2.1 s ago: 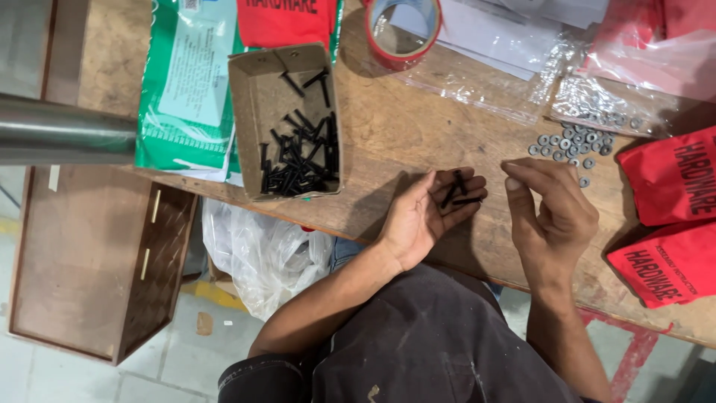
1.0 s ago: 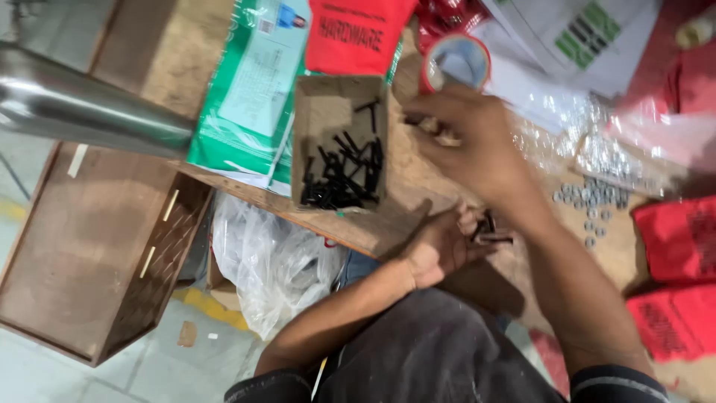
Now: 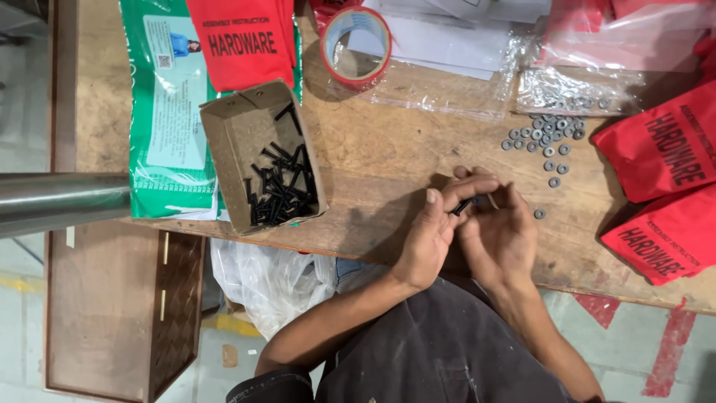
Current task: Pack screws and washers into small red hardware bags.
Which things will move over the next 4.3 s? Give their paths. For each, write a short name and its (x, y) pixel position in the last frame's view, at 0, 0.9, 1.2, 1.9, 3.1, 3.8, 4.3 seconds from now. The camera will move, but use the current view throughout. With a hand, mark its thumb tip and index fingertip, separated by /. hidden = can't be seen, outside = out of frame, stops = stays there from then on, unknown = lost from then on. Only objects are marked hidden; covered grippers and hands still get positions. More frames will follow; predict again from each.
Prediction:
bunch of black screws: (468, 204) (463, 196) (456, 202) (468, 202) (526, 230) (485, 218) (481, 206)
red hardware zip bag: (241, 39) (259, 31) (264, 29) (326, 21) (418, 168) (423, 171) (427, 163)
right hand: (514, 185)/(481, 171) (513, 171)/(454, 162) (506, 175)/(447, 168) (526, 176)/(456, 168) (598, 198)/(501, 191) (554, 177)/(495, 195) (599, 161)/(470, 176)

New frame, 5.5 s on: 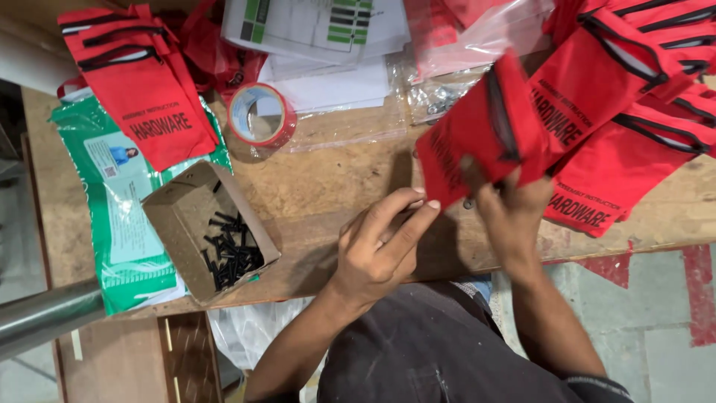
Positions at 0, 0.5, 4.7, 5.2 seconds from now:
red hardware zip bag: (481, 129) (544, 43) (499, 96) (499, 96)
left hand: (411, 214)/(433, 202) (382, 230)/(390, 217) (173, 311)/(152, 273) (235, 277)/(217, 250)
right hand: (467, 161)/(472, 161) (526, 71)/(522, 103) (612, 97)/(606, 88) (447, 220)/(446, 215)

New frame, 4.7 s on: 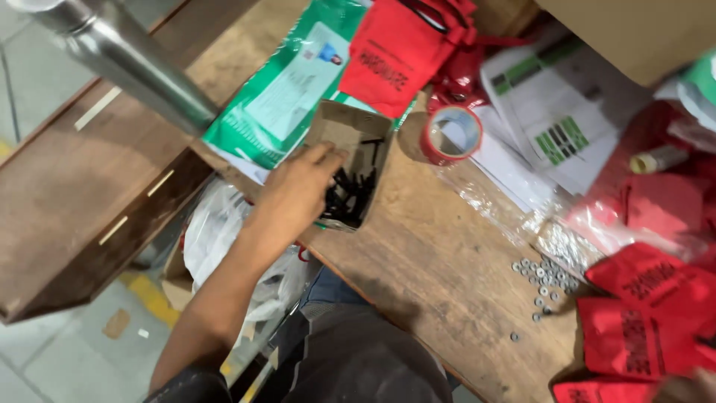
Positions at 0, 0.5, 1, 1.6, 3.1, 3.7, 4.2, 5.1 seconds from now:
bunch of black screws: hidden hidden (327, 184) (330, 156) (362, 200) (460, 264) (470, 266) (461, 271)
left hand: (314, 184)/(343, 150) (336, 206)/(350, 177) (328, 187)/(335, 160) (327, 146)/(338, 150) (374, 191)/(373, 193) (449, 230)/(492, 247) (441, 221)/(498, 247) (432, 219)/(497, 248)
right hand: (628, 358)/(628, 348) (516, 322)/(522, 319) (511, 324)/(517, 317) (508, 322)/(517, 311) (495, 317)/(502, 308) (498, 324)/(507, 311) (461, 294)/(473, 284) (449, 300)/(458, 284)

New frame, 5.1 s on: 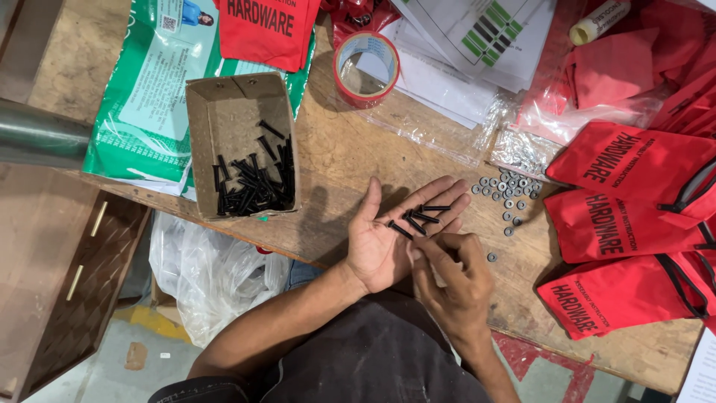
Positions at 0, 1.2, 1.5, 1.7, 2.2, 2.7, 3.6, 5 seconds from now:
bunch of black screws: (417, 219) (444, 228) (449, 229) (450, 232) (456, 245) (489, 267) (487, 254) hidden
red hardware zip bag: (266, 29) (266, 29) (266, 29) outside outside (458, 197) (451, 199) (474, 191)
left hand: (369, 175)/(452, 178) (489, 231)/(494, 209) outside outside outside (434, 203)/(450, 200) (465, 249)/(476, 241) (434, 229)/(466, 218)
right hand: (417, 251)/(419, 235) (482, 221)/(456, 195) (476, 205)/(449, 193) (477, 211)/(450, 197) (484, 225)/(456, 212) (528, 253)/(490, 231) (534, 236)/(479, 233) (580, 212)/(502, 210)

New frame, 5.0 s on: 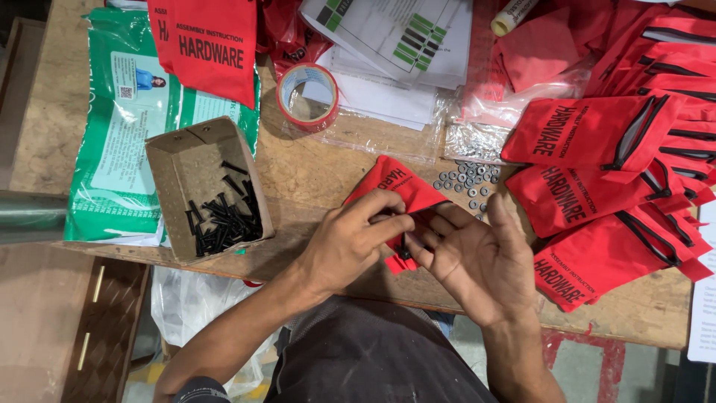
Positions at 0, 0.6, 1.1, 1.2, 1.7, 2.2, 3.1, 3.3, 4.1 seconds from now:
red hardware zip bag: (397, 196) (434, 215) (601, 120) (597, 128) (558, 145) stops
bunch of black screws: hidden hidden hidden hidden hidden hidden hidden (233, 216) (219, 228)
left hand: (386, 237)/(409, 221) (410, 238)/(439, 228) (416, 255)/(442, 239) (404, 255)/(424, 239) (191, 224)/(190, 201) (229, 222)/(234, 183) (247, 243)/(236, 194) (244, 238)/(231, 196) (218, 237)/(224, 213)
right hand: (502, 196)/(433, 208) (420, 265)/(432, 236) (566, 147)/(559, 156) (556, 157)/(550, 167) (476, 236)/(476, 227) (462, 235)/(467, 228) (457, 238)/(459, 229) stops

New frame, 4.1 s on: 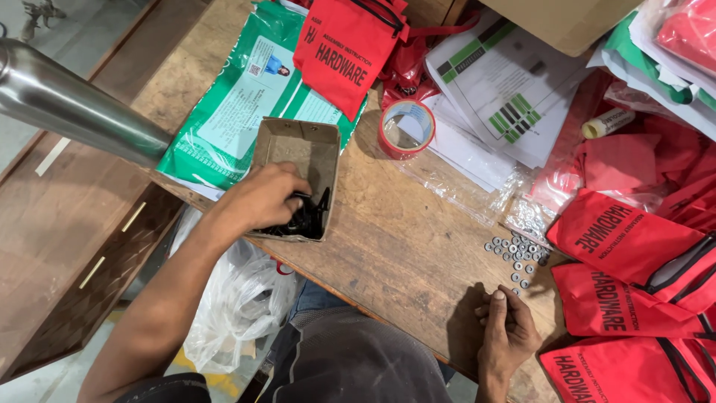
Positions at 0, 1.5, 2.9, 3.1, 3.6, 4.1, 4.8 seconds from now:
bunch of black screws: (300, 201) (449, 268) (425, 277) (404, 302) (453, 272) (479, 270) (490, 286)
red hardware zip bag: (350, 48) (350, 48) (458, 118) (459, 226) (453, 220) stops
left hand: (296, 209)/(308, 191) (425, 227)/(477, 247) (422, 253)/(455, 268) (410, 277)/(429, 295) (439, 235)/(482, 245) (459, 232)/(508, 245) (462, 245)/(462, 226)
right hand: (499, 295)/(501, 287) (470, 294)/(477, 278) (496, 148)/(508, 154) (495, 258)/(500, 261) (510, 293)/(509, 281) (501, 304)/(501, 283) (554, 293)/(492, 254)

